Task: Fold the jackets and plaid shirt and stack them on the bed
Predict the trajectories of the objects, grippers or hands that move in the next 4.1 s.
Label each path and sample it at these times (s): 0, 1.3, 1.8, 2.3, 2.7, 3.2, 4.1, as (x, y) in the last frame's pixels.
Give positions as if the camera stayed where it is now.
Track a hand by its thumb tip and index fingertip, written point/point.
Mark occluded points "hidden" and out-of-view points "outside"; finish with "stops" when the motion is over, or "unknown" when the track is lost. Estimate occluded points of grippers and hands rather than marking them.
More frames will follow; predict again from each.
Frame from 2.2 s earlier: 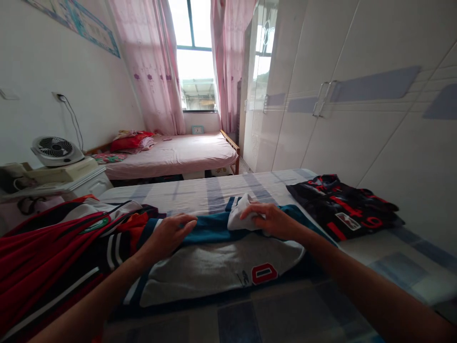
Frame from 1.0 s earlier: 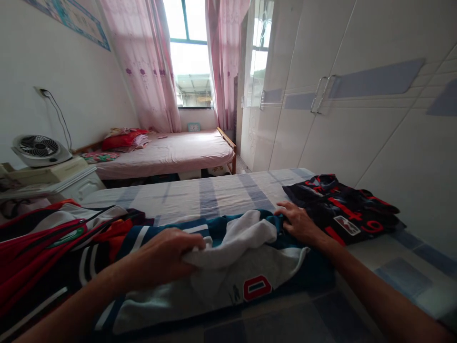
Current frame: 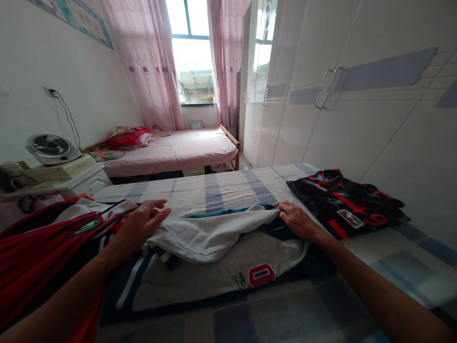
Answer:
teal and grey varsity jacket: (218, 255) (220, 254) (226, 253) (221, 254) (227, 249) (226, 252) (230, 247)
left hand: (170, 210)/(168, 205) (221, 262)/(225, 262) (178, 224)/(165, 213) (152, 249)/(160, 233) (160, 254)/(176, 246) (197, 267)/(198, 247) (232, 271)/(226, 249)
right hand: (280, 210)/(274, 212) (273, 203)/(272, 209) (273, 209)/(271, 214) (267, 216)/(262, 210) (264, 221)/(261, 222) (318, 228)/(320, 227) unknown

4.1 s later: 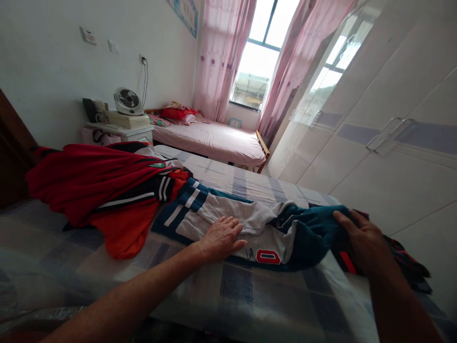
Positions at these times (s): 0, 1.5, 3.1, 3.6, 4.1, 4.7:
teal and grey varsity jacket: (250, 227) (215, 214) (267, 233) (329, 238) (375, 241) (331, 215)
left hand: (247, 243)/(244, 228) (193, 213)/(191, 206) (212, 209)/(207, 199) (212, 213)/(213, 208) (212, 215)/(213, 210) (216, 220)/(219, 213)

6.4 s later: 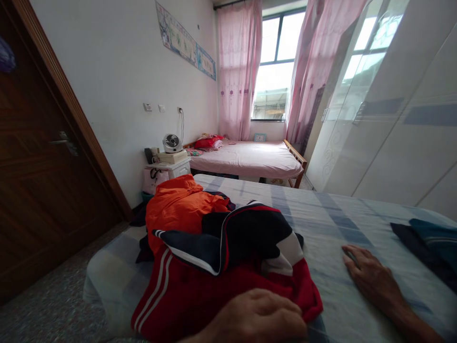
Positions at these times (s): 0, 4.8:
red track jacket with black and white panels: (225, 272) (301, 290)
orange garment: (179, 205) (183, 220)
left hand: outside/(306, 341) (203, 195)/(203, 201)
right hand: (346, 255)/(341, 248) (411, 280)/(407, 276)

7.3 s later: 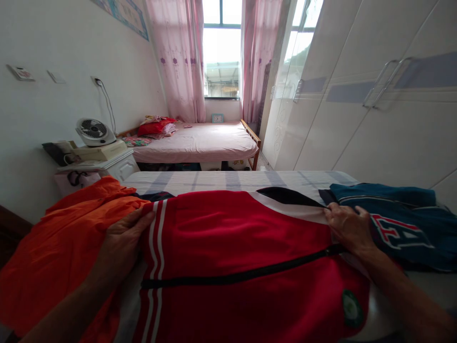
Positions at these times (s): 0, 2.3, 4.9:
red track jacket with black and white panels: (250, 262) (247, 269) (231, 200)
right hand: (330, 212)/(327, 214) (370, 249)/(355, 246) (380, 108)/(368, 108)

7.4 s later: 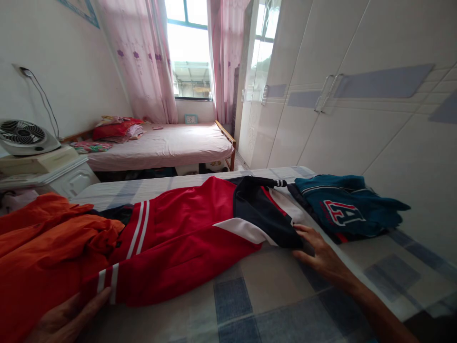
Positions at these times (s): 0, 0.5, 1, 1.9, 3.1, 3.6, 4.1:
red track jacket with black and white panels: (204, 233) (201, 203) (218, 236) (218, 260) (208, 252) (203, 254) (211, 249)
right hand: (293, 248)/(291, 233) (290, 161)/(289, 164) (339, 245)/(333, 244) (327, 254)/(322, 247) (251, 187)/(251, 189) (244, 189)/(244, 192) (252, 186)/(253, 186)

